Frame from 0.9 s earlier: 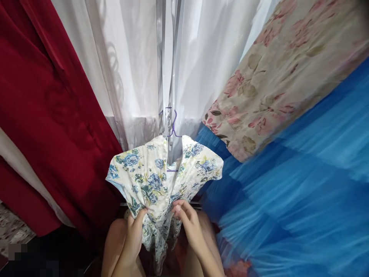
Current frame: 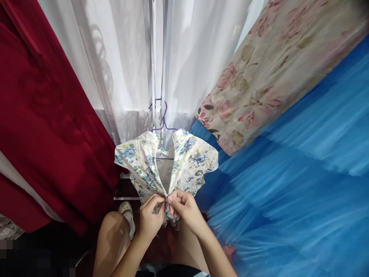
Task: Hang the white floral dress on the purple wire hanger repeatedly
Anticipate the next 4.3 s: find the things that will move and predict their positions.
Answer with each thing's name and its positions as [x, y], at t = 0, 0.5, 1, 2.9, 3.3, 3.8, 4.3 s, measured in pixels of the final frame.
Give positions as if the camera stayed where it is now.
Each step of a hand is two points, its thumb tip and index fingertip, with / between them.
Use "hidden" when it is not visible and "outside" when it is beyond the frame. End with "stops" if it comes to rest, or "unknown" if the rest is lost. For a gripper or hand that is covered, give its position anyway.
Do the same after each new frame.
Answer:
white dress with blue flowers: [166, 173] [159, 175] [163, 177] [167, 224] [153, 194] [151, 182] [159, 182]
left hand: [165, 203]/[166, 206] [159, 202]/[164, 203] [158, 140]/[159, 141] unknown
right hand: [168, 197]/[171, 205] [164, 143]/[165, 150] [168, 150]/[170, 156] [183, 190]/[179, 189] [172, 165]/[174, 148] [172, 157]/[171, 159] [196, 160]/[211, 138]

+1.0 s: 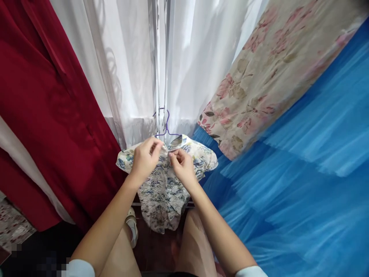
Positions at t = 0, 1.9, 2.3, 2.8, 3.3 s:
white dress with blue flowers: [164, 178] [168, 223] [155, 196] [154, 185] [161, 185]
purple wire hanger: [167, 135] [167, 135] [167, 135] [167, 135] [166, 143]
right hand: [169, 154]/[171, 160] [184, 192]/[180, 191] [173, 169]/[175, 153] [174, 161]/[173, 163] [197, 165]/[211, 143]

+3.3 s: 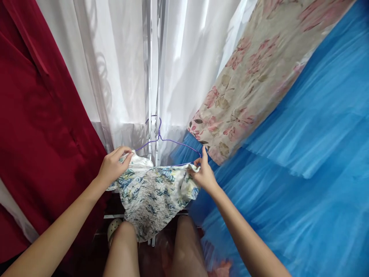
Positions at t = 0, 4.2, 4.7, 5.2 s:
white dress with blue flowers: [155, 192] [136, 203] [154, 184] [146, 185]
purple wire hanger: [161, 150] [149, 150] stops
left hand: [132, 156]/[132, 155] [121, 227]/[118, 225] [154, 221]/[154, 218] [149, 222]/[149, 226]
right hand: [189, 170]/[201, 149] [158, 210]/[163, 220] [151, 220]/[154, 235] [150, 174]/[150, 184]

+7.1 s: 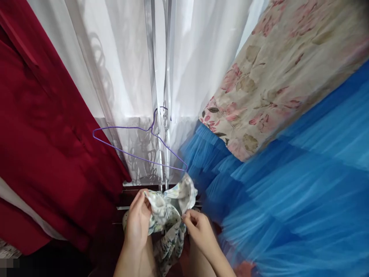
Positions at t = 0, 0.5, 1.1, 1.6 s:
white dress with blue flowers: [168, 218] [184, 255] [199, 226] [188, 190]
left hand: [143, 193]/[147, 194] [178, 214]/[179, 209] [185, 244]/[187, 245] [183, 224]/[185, 225]

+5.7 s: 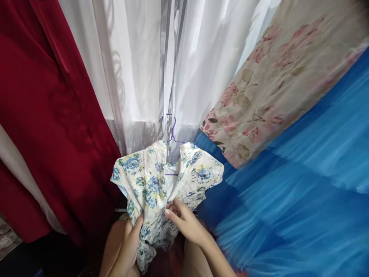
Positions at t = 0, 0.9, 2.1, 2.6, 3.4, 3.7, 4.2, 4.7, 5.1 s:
white dress with blue flowers: [160, 189] [170, 184] [167, 176] [196, 201] [195, 246] [164, 222] [157, 187] [167, 188] [173, 195]
purple wire hanger: [174, 146] [174, 146] [174, 146] [174, 146] [174, 146] [174, 146] [174, 146] [184, 149] [188, 148]
left hand: [142, 214]/[143, 207] [172, 234]/[176, 233] [114, 154]/[115, 157] [169, 194]/[171, 197] [165, 242]/[158, 240] [126, 193]/[133, 191] [130, 150]/[131, 153] [141, 150]/[142, 144] [150, 156]/[151, 153]
right hand: [165, 215]/[167, 216] [180, 185]/[179, 193] [170, 192]/[175, 200] [195, 218]/[195, 217] [214, 228]/[227, 235] [208, 202]/[208, 205] [193, 170]/[189, 167] [190, 177]/[190, 180] [213, 176]/[219, 155]

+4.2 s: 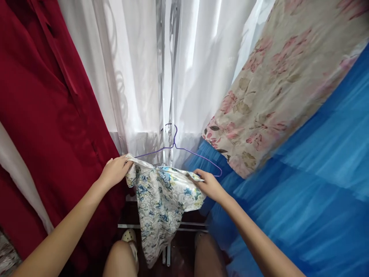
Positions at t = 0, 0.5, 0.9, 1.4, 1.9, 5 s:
white dress with blue flowers: [160, 202] [170, 203] [177, 210] [183, 206] [174, 215] [151, 215]
purple wire hanger: [175, 156] [184, 163] [188, 162] [181, 163] stops
left hand: [132, 163]/[133, 165] [143, 162]/[144, 156] [152, 168]/[153, 165] [138, 168]/[139, 166] [119, 174]/[119, 173] [141, 262]/[139, 246]
right hand: [198, 182]/[193, 179] [195, 190]/[195, 193] [220, 189]/[224, 165] [212, 171]/[209, 176] [225, 171]/[211, 174] [166, 236]/[169, 250]

